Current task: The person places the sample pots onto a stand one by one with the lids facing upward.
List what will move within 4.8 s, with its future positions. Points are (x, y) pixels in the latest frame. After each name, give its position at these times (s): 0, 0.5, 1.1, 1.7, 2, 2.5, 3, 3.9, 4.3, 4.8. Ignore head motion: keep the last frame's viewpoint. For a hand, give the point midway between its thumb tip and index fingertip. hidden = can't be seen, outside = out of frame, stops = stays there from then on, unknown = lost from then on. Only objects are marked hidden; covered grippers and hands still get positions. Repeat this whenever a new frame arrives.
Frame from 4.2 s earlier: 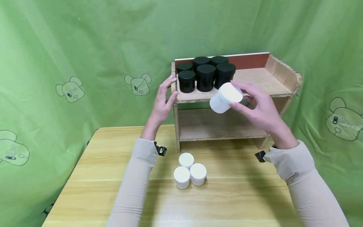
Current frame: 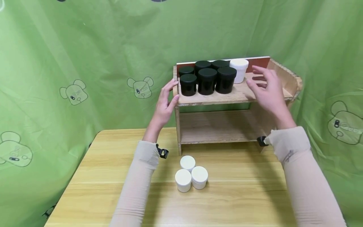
white sample pot: (200, 178) (200, 178) (200, 178) (199, 177) (199, 177) (202, 173) (212, 147) (245, 93) (255, 81) (252, 79)
right hand: (257, 73) (239, 111) (215, 153) (207, 172) (206, 173) (209, 168) (221, 144) (258, 88) (267, 75) (264, 71)

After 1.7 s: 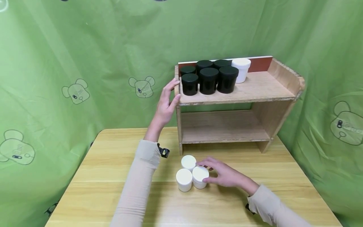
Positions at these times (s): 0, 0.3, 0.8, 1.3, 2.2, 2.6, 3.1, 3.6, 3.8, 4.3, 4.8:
white sample pot: (200, 177) (200, 177) (203, 173) (213, 147) (247, 93) (257, 81) (254, 78) (249, 79) stops
right hand: (208, 172) (207, 173) (210, 168) (222, 144) (260, 88) (269, 75) (266, 71) (262, 69) (259, 70) stops

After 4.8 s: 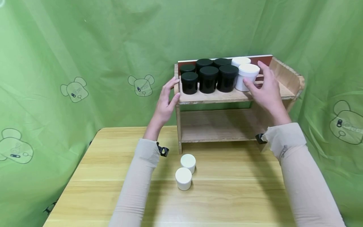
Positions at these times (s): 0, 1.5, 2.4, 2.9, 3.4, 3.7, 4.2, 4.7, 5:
white sample pot: (188, 163) (188, 163) (188, 163) (190, 161) (199, 149) (205, 141) (225, 122) (251, 96) (270, 77)
right hand: (259, 71) (211, 140) (196, 160) (198, 157) (207, 144) (215, 135) (237, 116) (265, 89) (284, 69)

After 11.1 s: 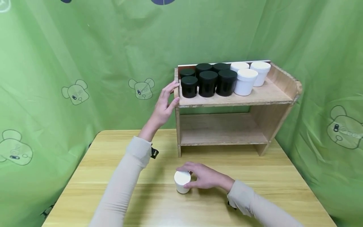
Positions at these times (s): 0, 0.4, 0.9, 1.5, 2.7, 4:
white sample pot: (183, 182) (185, 177) (190, 164) (205, 140) (250, 96) (267, 80)
right hand: (189, 177) (191, 173) (196, 159) (213, 134) (262, 89) (279, 71)

